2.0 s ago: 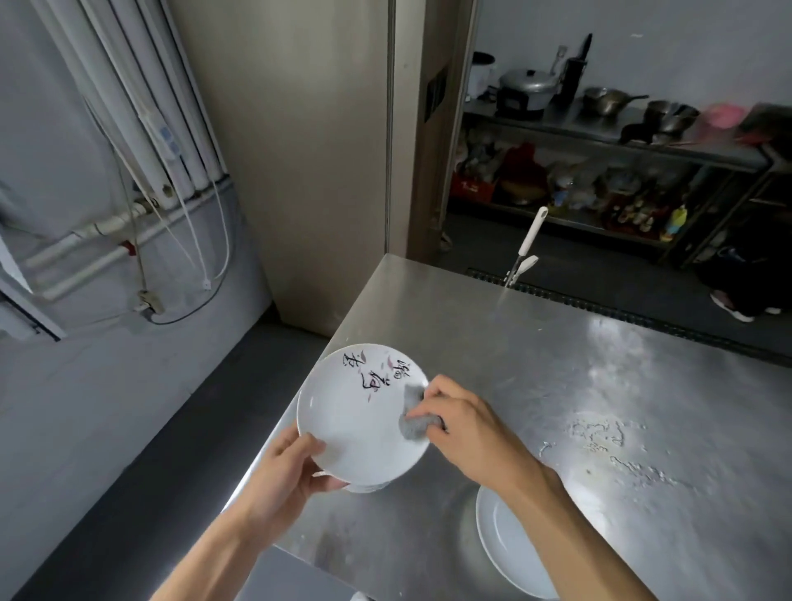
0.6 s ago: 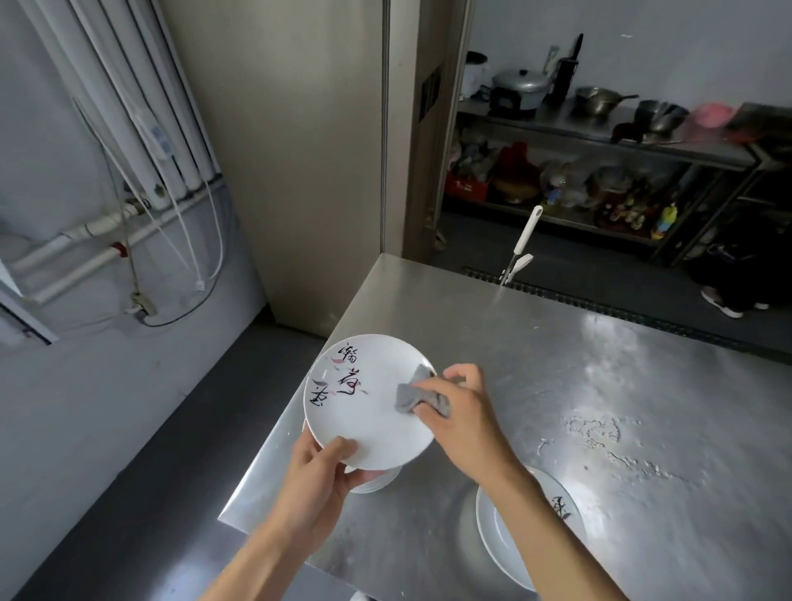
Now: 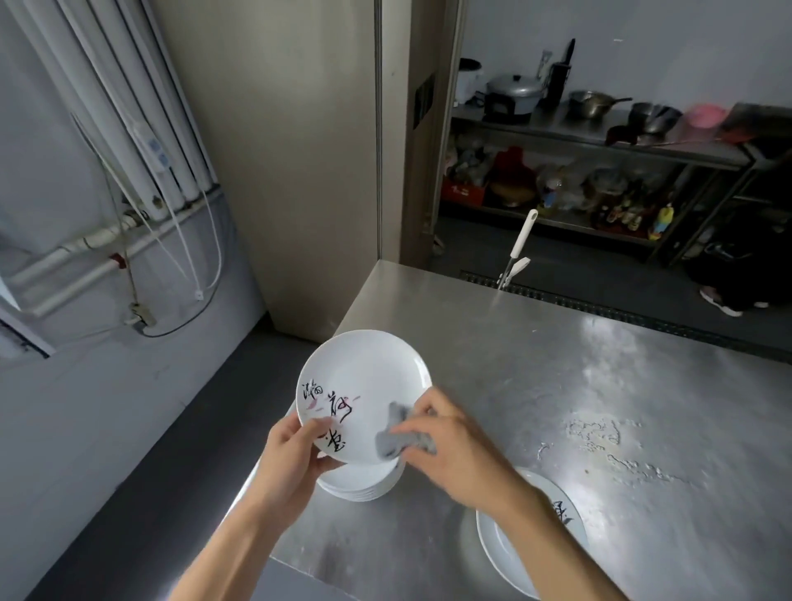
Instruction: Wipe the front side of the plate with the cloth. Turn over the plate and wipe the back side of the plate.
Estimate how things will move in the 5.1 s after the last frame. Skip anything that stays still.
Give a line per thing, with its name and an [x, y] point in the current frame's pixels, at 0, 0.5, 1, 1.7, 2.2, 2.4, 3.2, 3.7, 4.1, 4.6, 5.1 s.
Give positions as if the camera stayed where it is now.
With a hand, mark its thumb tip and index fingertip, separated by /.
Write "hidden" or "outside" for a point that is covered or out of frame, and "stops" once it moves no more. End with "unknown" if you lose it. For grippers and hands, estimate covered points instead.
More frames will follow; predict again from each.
gray cloth: [400, 435] [421, 421] [435, 389] [404, 411] [420, 418] [460, 432] [522, 428] [453, 414] [439, 405] [421, 382] [483, 401]
white plate with calligraphy: [364, 397] [378, 427] [370, 396] [373, 417] [379, 414] [416, 447] [456, 459] [439, 462] [428, 466] [419, 453] [417, 437]
left hand: [334, 429]/[344, 408] [337, 436]/[347, 407] [335, 430]/[346, 388] [344, 447]/[353, 405] [365, 455]/[348, 403] [351, 433]/[365, 416] [434, 485]/[437, 488] [414, 462]/[426, 448] [404, 464]/[414, 450] [383, 452]/[395, 430] [394, 448]/[397, 417]
right hand: [402, 448]/[386, 428] [417, 432]/[409, 416] [428, 399]/[427, 385] [418, 418]/[399, 401] [417, 431]/[407, 418] [465, 449]/[450, 431] [520, 414]/[514, 417] [461, 439]/[459, 429] [444, 435]/[439, 424] [444, 407]/[423, 383] [468, 401]/[472, 382]

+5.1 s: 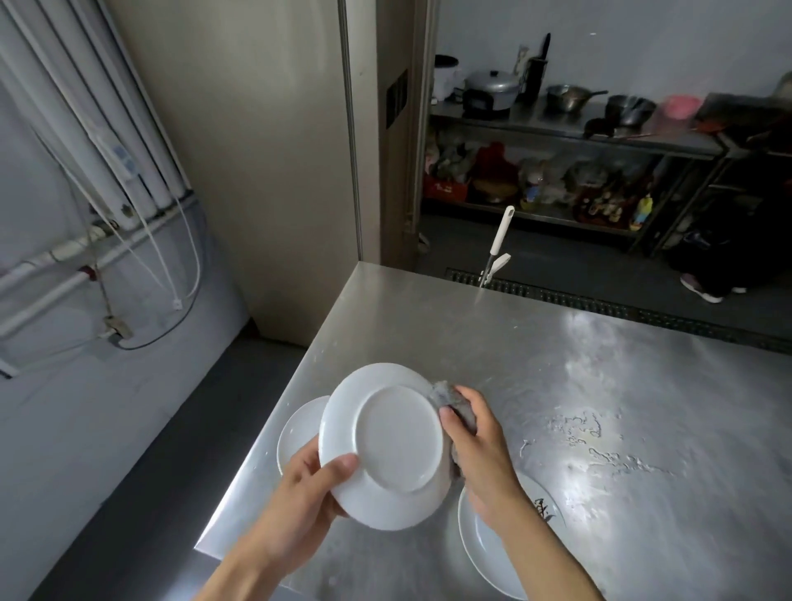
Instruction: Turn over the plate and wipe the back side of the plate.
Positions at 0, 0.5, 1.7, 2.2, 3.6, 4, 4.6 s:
gray cloth: [454, 405] [447, 391] [417, 420] [429, 403] [453, 415] [522, 514] [581, 569]
white plate with calligraphy: [387, 446] [404, 458] [359, 426] [371, 466] [424, 501] [452, 485] [514, 530]
left hand: [361, 460]/[367, 427] [356, 441]/[370, 411] [339, 462]/[330, 414] [333, 445]/[346, 418] [380, 477]/[393, 452] [423, 492]/[429, 475] [456, 522]/[478, 502]
right hand: [440, 406]/[443, 387] [452, 408]/[442, 386] [407, 429]/[409, 407] [429, 427]/[417, 397] [440, 419]/[452, 435] [499, 516]/[501, 500] [563, 579]/[567, 575]

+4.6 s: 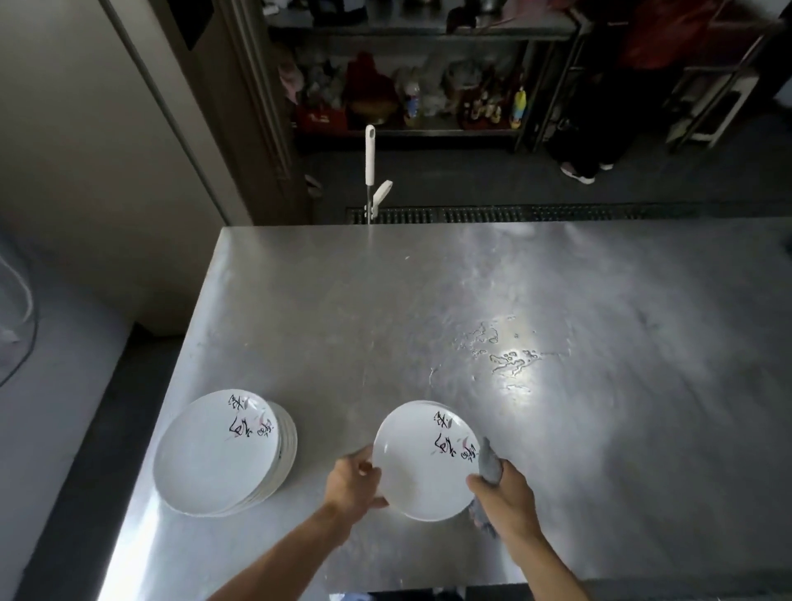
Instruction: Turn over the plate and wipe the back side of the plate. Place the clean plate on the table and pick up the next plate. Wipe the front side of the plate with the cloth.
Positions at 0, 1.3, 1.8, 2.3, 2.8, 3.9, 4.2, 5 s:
gray cloth: [488, 473] [239, 449] [232, 446] [225, 455] [222, 447] [266, 416] [268, 410] [273, 411]
white plate with calligraphy: [217, 452] [220, 452] [224, 454] [219, 445] [219, 446] [241, 473] [215, 441] [261, 477]
left hand: [371, 474]/[390, 447] [155, 506]/[170, 491] [177, 512]/[164, 456] [176, 506]/[162, 440] [171, 509]/[161, 439] [147, 513]/[184, 449] [147, 500]/[172, 456] [165, 515]/[191, 440]
right hand: [474, 488]/[477, 483] [251, 464]/[248, 445] [249, 457]/[238, 437] [242, 451]/[232, 453] [244, 444]/[231, 444] [292, 409]/[264, 418] stops

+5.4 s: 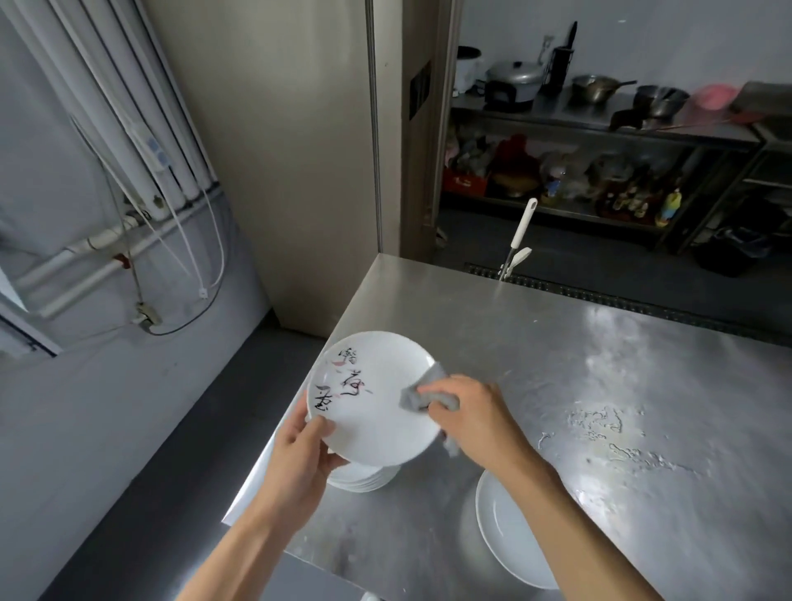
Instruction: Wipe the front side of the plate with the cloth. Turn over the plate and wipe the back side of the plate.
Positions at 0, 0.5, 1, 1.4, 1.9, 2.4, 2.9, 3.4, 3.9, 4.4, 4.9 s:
gray cloth: [428, 394] [431, 382] [408, 393] [426, 394] [404, 429] [370, 418] [390, 438] [417, 426] [445, 414] [444, 433] [526, 423]
white plate with calligraphy: [375, 398] [382, 419] [357, 394] [378, 424] [370, 414] [369, 409] [371, 418] [382, 418] [400, 443] [410, 444] [445, 437]
left hand: [336, 430]/[348, 381] [332, 446]/[346, 399] [327, 433]/[328, 397] [342, 458]/[349, 409] [335, 440]/[341, 390] [348, 446]/[343, 393] [338, 448]/[344, 401] [341, 449]/[358, 439] [384, 452]/[389, 450] [384, 440]/[389, 415] [409, 436]/[417, 409]
right hand: [435, 407]/[414, 400] [444, 401]/[418, 395] [430, 408]/[402, 395] [431, 406]/[413, 391] [431, 430]/[408, 431] [380, 428]/[361, 412] [408, 435]/[397, 431] [401, 440]/[408, 437] [421, 410]/[421, 397] [434, 431]/[433, 430] [512, 413]/[515, 410]

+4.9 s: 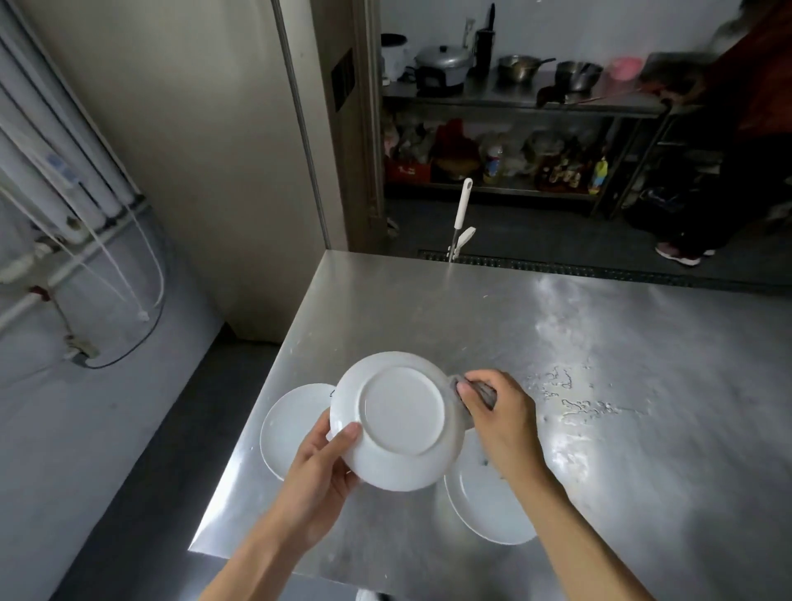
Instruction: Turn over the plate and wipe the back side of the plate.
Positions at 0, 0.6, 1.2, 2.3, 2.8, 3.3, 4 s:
gray cloth: [474, 393] [479, 395] [524, 405] [450, 402] [392, 408] [464, 417] [520, 490]
white plate with calligraphy: [397, 420] [472, 445] [456, 434] [409, 417] [402, 385] [396, 409] [461, 426]
left hand: [361, 425]/[368, 397] [446, 431]/[452, 408] [422, 412]/[430, 398] [377, 410]/[389, 391] [377, 392]/[395, 382] [371, 406]/[376, 390] [413, 440]/[409, 416]
right hand: [460, 386]/[463, 383] [486, 382]/[474, 379] [502, 377]/[493, 362] [458, 400]/[453, 384] [402, 398]/[393, 383] [469, 435]/[451, 401] [505, 435]/[502, 429]

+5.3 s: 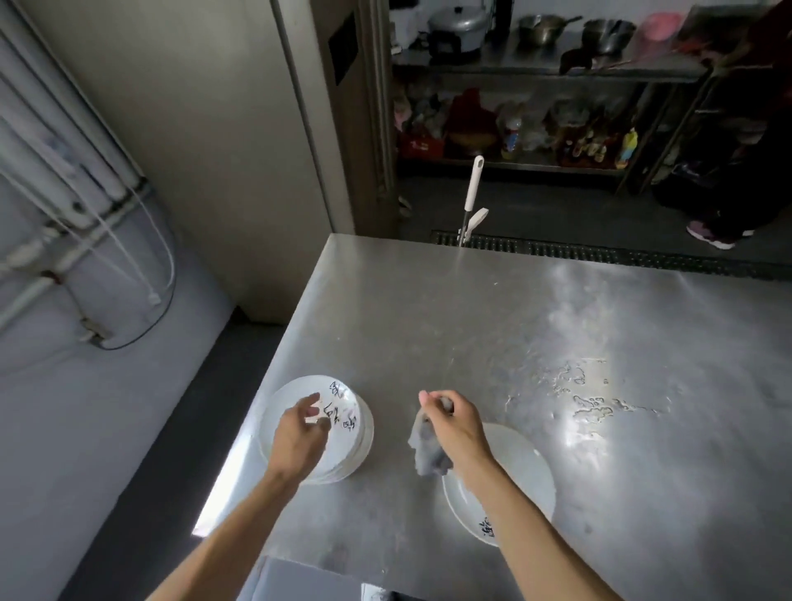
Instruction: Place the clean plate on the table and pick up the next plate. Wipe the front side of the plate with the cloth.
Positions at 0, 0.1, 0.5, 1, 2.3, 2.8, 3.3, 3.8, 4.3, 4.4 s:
gray cloth: [428, 444] [392, 434] [354, 434] [359, 440] [335, 395] [370, 388] [395, 387] [381, 366] [393, 398] [394, 401]
white plate with calligraphy: [311, 426] [311, 426] [301, 427] [303, 426] [362, 448] [357, 428] [376, 444] [360, 424] [351, 430] [355, 440]
left hand: [321, 420]/[316, 397] [293, 429]/[287, 404] [259, 462]/[265, 446] [268, 460]/[265, 443] [317, 475]/[317, 396] [321, 465]/[328, 400] [320, 460]/[346, 419] [317, 456]/[333, 425] [324, 474]/[330, 416] [302, 453]/[326, 410]
right hand: [420, 393]/[422, 404] [390, 389]/[394, 397] [360, 425]/[359, 428] [367, 428]/[358, 419] [376, 405]/[333, 391] [400, 390]/[370, 385] [411, 388]/[383, 390] [394, 376]/[370, 369] [405, 409]/[387, 403] [406, 412]/[388, 408]

